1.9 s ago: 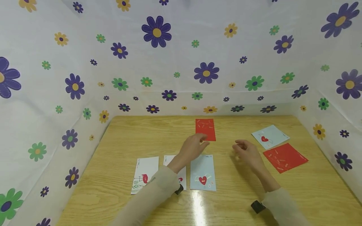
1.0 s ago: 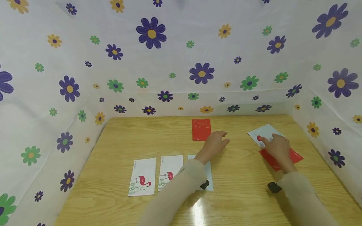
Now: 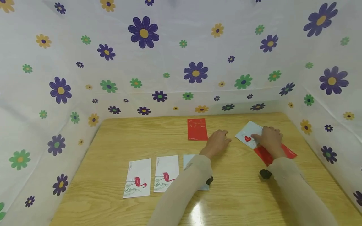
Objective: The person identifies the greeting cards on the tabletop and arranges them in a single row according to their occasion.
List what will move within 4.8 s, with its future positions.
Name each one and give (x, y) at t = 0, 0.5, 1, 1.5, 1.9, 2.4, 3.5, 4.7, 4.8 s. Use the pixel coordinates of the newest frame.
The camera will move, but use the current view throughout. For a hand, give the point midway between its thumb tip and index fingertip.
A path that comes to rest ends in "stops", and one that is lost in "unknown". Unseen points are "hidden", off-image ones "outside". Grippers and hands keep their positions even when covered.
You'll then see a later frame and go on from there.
light blue card with red heart: (252, 135) (240, 138) (232, 145) (230, 148) (229, 153) (227, 163) (222, 173) stops
left hand: (229, 135) (228, 132) (227, 129) (224, 130) (221, 133) (216, 142) (212, 154) stops
right hand: (257, 134) (245, 132) (240, 134) (239, 133) (237, 136) (232, 144) (227, 155) stops

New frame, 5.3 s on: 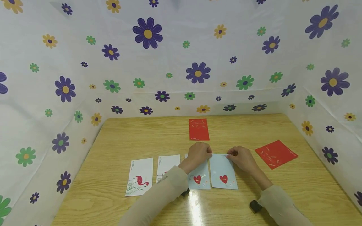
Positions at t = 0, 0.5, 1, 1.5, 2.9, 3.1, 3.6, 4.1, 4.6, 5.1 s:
red card with gold pattern: (276, 154) (276, 154) (276, 154) (276, 154) (277, 153) (276, 153) (267, 157) (260, 161) (259, 163) (258, 172)
left hand: (211, 153) (211, 150) (209, 144) (207, 142) (257, 147) (257, 149) (255, 148) (252, 141) (249, 143) (243, 153)
right hand: (227, 155) (229, 151) (230, 147) (233, 145) (286, 157) (283, 157) (275, 147) (269, 146) (266, 145) (260, 152)

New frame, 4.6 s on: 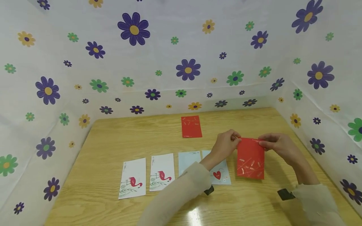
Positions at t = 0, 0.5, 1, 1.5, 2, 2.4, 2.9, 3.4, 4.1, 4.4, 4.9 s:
red card with gold pattern: (251, 158) (250, 167) (249, 168) (246, 168) stops
left hand: (240, 138) (235, 149) (235, 151) (231, 150) (230, 150) (230, 149) (219, 142) (194, 131) (182, 133) stops
right hand: (257, 140) (251, 147) (250, 151) (248, 152) (246, 151) (246, 150) (247, 142) (231, 134) (203, 127) (198, 127) (201, 136)

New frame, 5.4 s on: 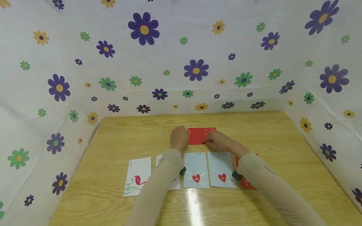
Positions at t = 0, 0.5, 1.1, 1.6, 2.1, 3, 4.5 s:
red card with gold pattern: (202, 136) (203, 136) (204, 138) (205, 139) (205, 139) (208, 125) (281, 167)
left hand: (185, 134) (190, 137) (190, 137) (190, 137) (190, 137) (196, 119) (260, 148)
right hand: (204, 143) (202, 139) (200, 131) (197, 131) (198, 129) (209, 110) (280, 145)

